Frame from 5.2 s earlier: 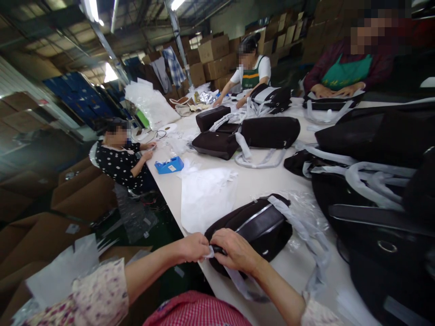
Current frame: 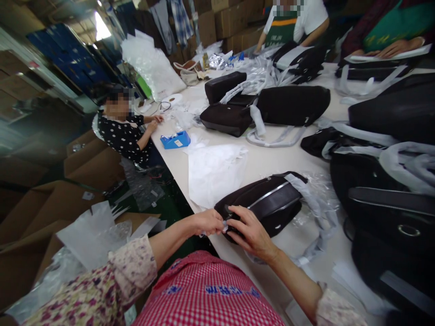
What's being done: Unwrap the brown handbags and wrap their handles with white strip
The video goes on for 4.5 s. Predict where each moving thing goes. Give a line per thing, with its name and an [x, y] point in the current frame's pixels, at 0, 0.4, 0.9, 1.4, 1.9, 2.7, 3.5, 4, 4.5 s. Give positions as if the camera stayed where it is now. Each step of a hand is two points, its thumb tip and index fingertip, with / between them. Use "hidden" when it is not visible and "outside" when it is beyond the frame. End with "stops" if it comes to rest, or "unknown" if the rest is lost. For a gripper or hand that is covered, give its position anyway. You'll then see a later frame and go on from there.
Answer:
dark brown handbag: [260, 205] [261, 204] [261, 205] [261, 204] [260, 205] [258, 210] [259, 209] [260, 209] [247, 212]
small white wrapping strip: [224, 226] [215, 227] [212, 230] [216, 229] [220, 227] [226, 224] [227, 223] [228, 223] [222, 228]
right hand: [231, 231]/[225, 224] [228, 225]/[222, 228] [228, 234]/[224, 228] [229, 226]/[223, 231] [227, 220]/[226, 226] outside outside outside unknown

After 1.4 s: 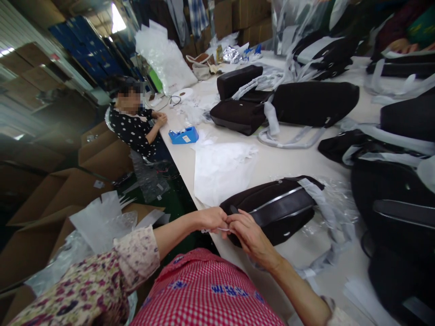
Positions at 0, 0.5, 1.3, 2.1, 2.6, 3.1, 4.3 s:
dark brown handbag: [271, 209] [269, 210] [267, 215] [268, 214] [269, 214] [255, 216] [257, 208]
small white wrapping strip: [220, 230] [224, 229] [231, 226] [232, 226] [233, 225] [227, 230] [230, 229]
right hand: [234, 229]/[228, 234] [233, 222]/[231, 228] outside outside outside unknown

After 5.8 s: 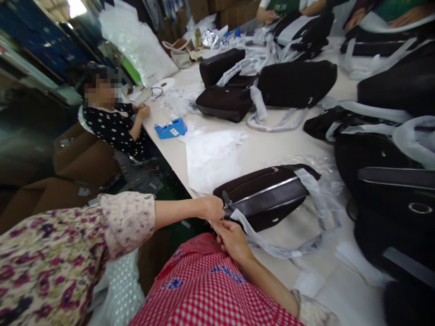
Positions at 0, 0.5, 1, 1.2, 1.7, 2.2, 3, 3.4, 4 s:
right hand: [215, 219]/[212, 232] [220, 212]/[225, 212] [220, 207]/[221, 202] [220, 211]/[219, 202] [214, 196]/[219, 207] [221, 210]/[219, 216] [216, 218]/[212, 211] [213, 210]/[213, 212] [212, 209]/[213, 199]

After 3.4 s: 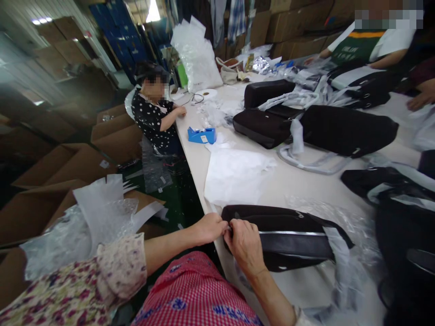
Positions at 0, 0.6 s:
right hand: [229, 227]/[229, 229] [228, 226]/[231, 216]

